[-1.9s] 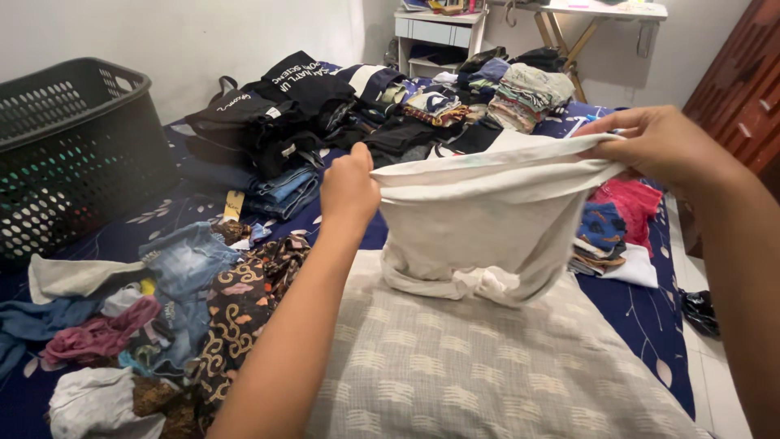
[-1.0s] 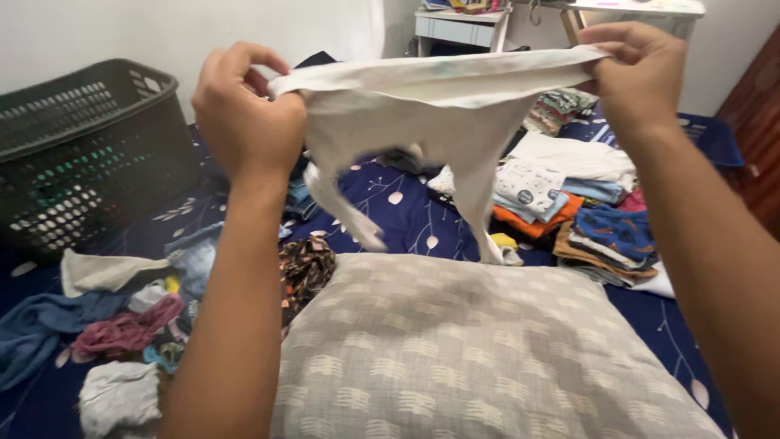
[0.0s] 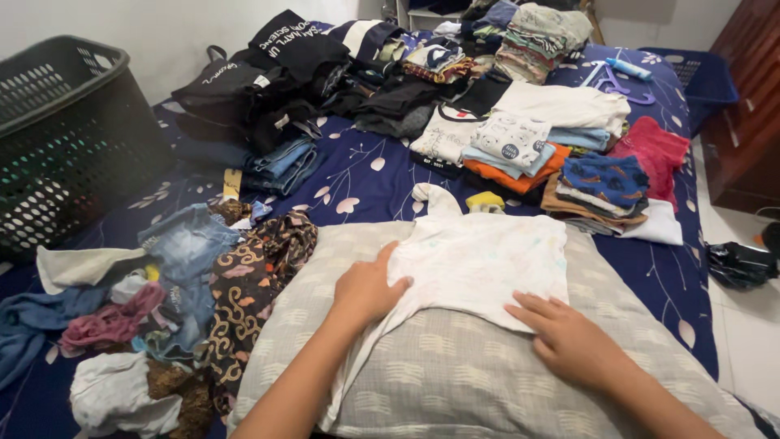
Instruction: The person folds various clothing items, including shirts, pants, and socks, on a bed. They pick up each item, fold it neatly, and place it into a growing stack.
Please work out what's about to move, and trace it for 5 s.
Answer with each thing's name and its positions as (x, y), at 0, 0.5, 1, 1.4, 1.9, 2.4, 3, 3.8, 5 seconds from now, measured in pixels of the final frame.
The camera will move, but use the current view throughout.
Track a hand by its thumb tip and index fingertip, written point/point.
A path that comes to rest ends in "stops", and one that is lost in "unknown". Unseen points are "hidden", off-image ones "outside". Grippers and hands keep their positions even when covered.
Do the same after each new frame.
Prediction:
white long-sleeved baby shirt: (475, 262) (490, 298) (486, 261) (486, 270) (485, 269) (481, 267) (489, 271) (480, 268) (472, 279)
left hand: (401, 282)/(389, 250) (379, 330)/(419, 306) (413, 228)/(437, 249) (407, 293)/(404, 279) (414, 286)/(394, 275) (412, 294)/(400, 272) (418, 286)/(427, 266) (424, 218)/(407, 218) (426, 242)/(429, 199)
right hand: (535, 339)/(502, 300) (615, 384)/(571, 356) (584, 273)/(577, 261) (585, 305)/(593, 266) (421, 233)/(447, 211) (534, 237)/(535, 196) (537, 260)/(545, 232) (531, 230)/(562, 231) (511, 234)/(504, 231)

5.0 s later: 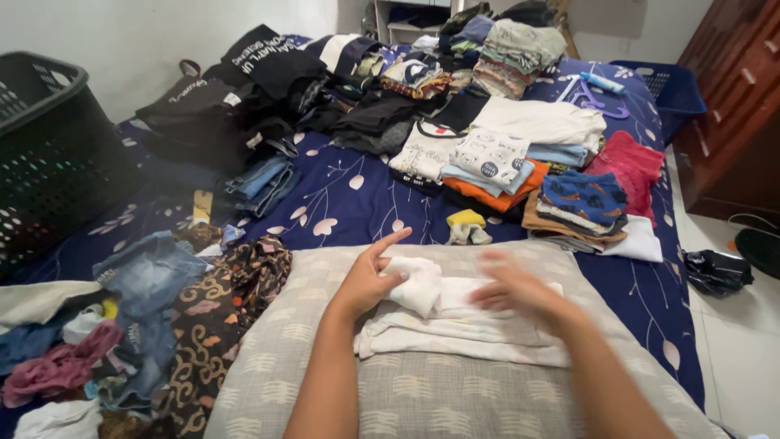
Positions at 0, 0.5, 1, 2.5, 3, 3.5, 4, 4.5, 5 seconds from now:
white long-sleeved baby shirt: (457, 317) (462, 313) (484, 320) (427, 306) (440, 295) (507, 212) (450, 234) (403, 158) (369, 175)
left hand: (407, 282)/(410, 235) (418, 290)/(418, 254) (477, 348)/(472, 304) (396, 334)/(402, 318) (456, 330)/(456, 280) (454, 211)/(459, 221) (417, 215)/(448, 207) (351, 207)/(341, 210) (349, 207)/(336, 208)
right hand: (496, 268)/(489, 262) (498, 275)/(546, 250) (516, 313)/(561, 283) (451, 289)/(449, 301) (457, 304)/(444, 292) (515, 231)/(502, 207) (478, 230)/(486, 218) (410, 148)/(415, 121) (373, 183)/(389, 162)

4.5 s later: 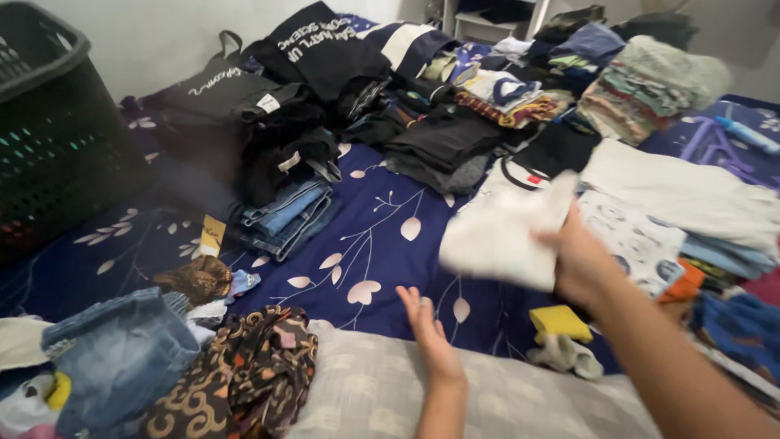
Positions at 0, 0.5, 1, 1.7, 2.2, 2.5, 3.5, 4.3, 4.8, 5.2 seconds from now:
white long-sleeved baby shirt: (506, 238) (435, 223) (425, 229) stops
light blue denim shorts: (122, 360) (122, 360) (122, 360) (76, 408) (506, 378) outside outside outside outside outside
left hand: (419, 305)/(399, 292) (417, 304)/(394, 290) (395, 317)/(362, 299) (75, 385)/(90, 397) (431, 434)/outside outside outside outside outside outside
right hand: (531, 239)/(542, 192) (442, 240)/(467, 214) (424, 268)/(454, 252) outside (583, 409)/(623, 307) outside/(646, 425) outside outside outside (661, 412)/(645, 410)

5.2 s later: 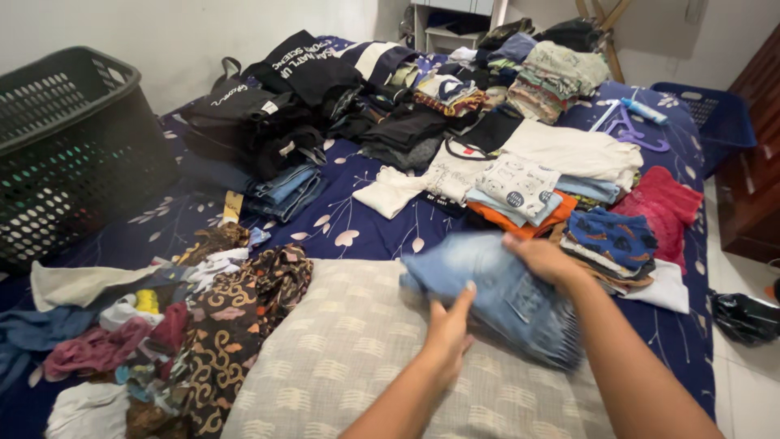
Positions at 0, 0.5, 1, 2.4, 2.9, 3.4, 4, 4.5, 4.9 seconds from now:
light blue denim shorts: (494, 290) (485, 277) (477, 296) (407, 175) (444, 142) (344, 171) stops
blue-gray socks with yellow spots: (171, 278) (171, 278) (171, 278) (171, 278) (171, 278) (171, 278) (141, 260) (108, 240) (269, 236)
left hand: (470, 286)/(449, 283) (453, 267)/(440, 272) (447, 299)/(409, 280) (365, 194)/(372, 186) (373, 205)/(362, 200) (231, 221)/(210, 213) (150, 292)/(150, 259) (98, 246)/(92, 245) (230, 233)/(235, 221)
right hand: (506, 241)/(510, 255) (524, 266)/(543, 257) (450, 355)/(447, 285) (419, 181)/(440, 165) (449, 160)/(480, 145) (272, 243)/(264, 216) (215, 295)/(207, 277) (221, 289)/(220, 263) (279, 231)/(267, 207)

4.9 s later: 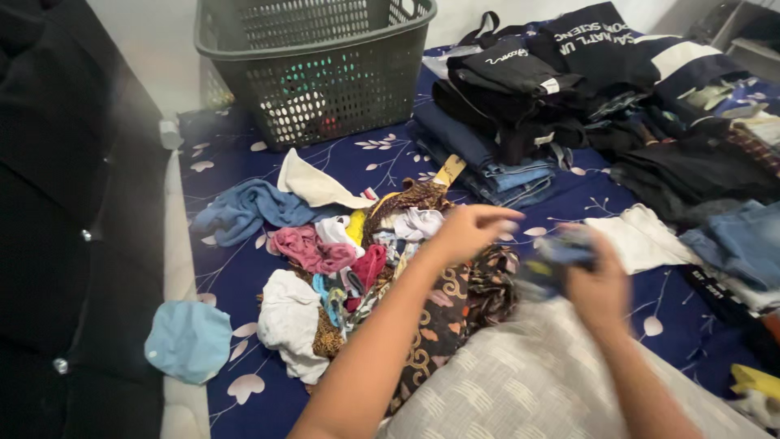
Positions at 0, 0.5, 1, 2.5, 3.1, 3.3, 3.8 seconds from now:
blue-gray socks with yellow spots: (555, 262) hidden hidden hidden (728, 370) stops
small white tank top: (417, 226) (452, 217) (736, 317) outside outside outside outside
left hand: (507, 232)/(514, 220) (468, 205)/(470, 196) (654, 196)/(657, 189) outside outside outside outside
right hand: (567, 262)/(568, 228) (637, 320)/(665, 278) outside outside outside outside outside

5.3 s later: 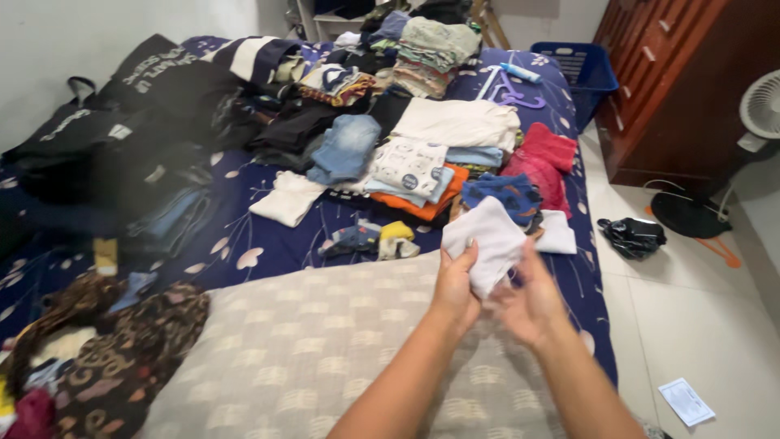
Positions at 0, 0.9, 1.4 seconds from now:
small white tank top: (485, 241) (551, 214) (542, 238)
left hand: (474, 242)/(467, 223) (344, 227)/(337, 216) (318, 275)/(296, 249)
right hand: (526, 248)/(506, 251) (546, 206)/(580, 188) (385, 270)/(395, 237)

